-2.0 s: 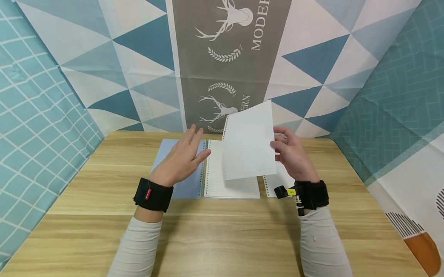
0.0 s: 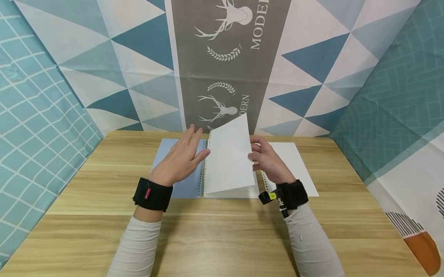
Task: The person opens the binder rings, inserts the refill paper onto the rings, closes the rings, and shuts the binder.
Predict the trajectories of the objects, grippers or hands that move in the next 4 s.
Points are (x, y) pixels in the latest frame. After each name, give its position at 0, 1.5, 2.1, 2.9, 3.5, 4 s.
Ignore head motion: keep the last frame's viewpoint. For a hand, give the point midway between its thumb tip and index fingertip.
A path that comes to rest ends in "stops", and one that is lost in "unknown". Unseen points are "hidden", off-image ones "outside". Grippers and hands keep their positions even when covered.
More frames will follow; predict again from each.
right hand: (245, 148) (245, 150) (245, 154) (247, 158) stops

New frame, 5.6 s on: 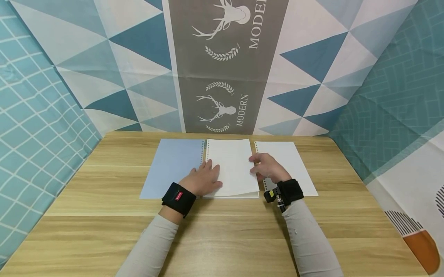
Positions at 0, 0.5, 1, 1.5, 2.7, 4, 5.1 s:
left hand: (216, 175) (202, 185) (203, 191) (201, 191) (200, 190) (201, 190) (211, 163)
right hand: (246, 166) (245, 165) (241, 169) (238, 171) (239, 177) unknown

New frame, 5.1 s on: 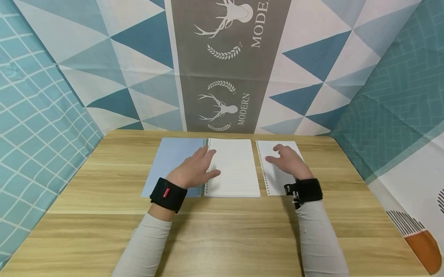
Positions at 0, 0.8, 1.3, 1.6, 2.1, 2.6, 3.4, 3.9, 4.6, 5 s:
left hand: (213, 162) (224, 157) (234, 162) (242, 170) (249, 180) (254, 187) unknown
right hand: (268, 154) (294, 149) (301, 149) (304, 151) (305, 159) (302, 170) (301, 174) (303, 175) (305, 171) (307, 169)

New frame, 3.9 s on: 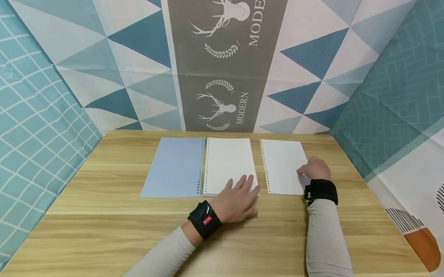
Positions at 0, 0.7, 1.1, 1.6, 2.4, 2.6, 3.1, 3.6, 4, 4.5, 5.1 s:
white punched refill sheet: (287, 166) (288, 165) (287, 165) (289, 164) (288, 163) (288, 163) (288, 163) (291, 158) (292, 154) (290, 151) (283, 148)
right hand: (302, 174) (304, 170) (306, 168) (309, 163) (309, 161) (309, 162) (310, 161) (313, 156) (314, 151) (310, 147) (303, 142)

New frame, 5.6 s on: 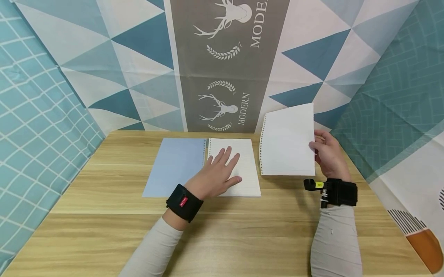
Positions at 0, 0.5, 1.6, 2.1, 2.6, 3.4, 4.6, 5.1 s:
white punched refill sheet: (287, 142) (282, 139) (263, 135) (251, 138) (238, 143) (229, 154) (232, 156) (233, 156)
left hand: (237, 167) (230, 160) unknown
right hand: (308, 136) (302, 132) (284, 132) (273, 136) (258, 139) (246, 147) (250, 149) (250, 150)

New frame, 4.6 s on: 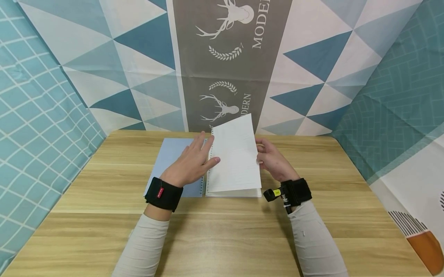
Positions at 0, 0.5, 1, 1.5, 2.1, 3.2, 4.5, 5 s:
white punched refill sheet: (233, 156) (234, 157) (233, 158) (232, 158) (232, 159) (232, 163) stops

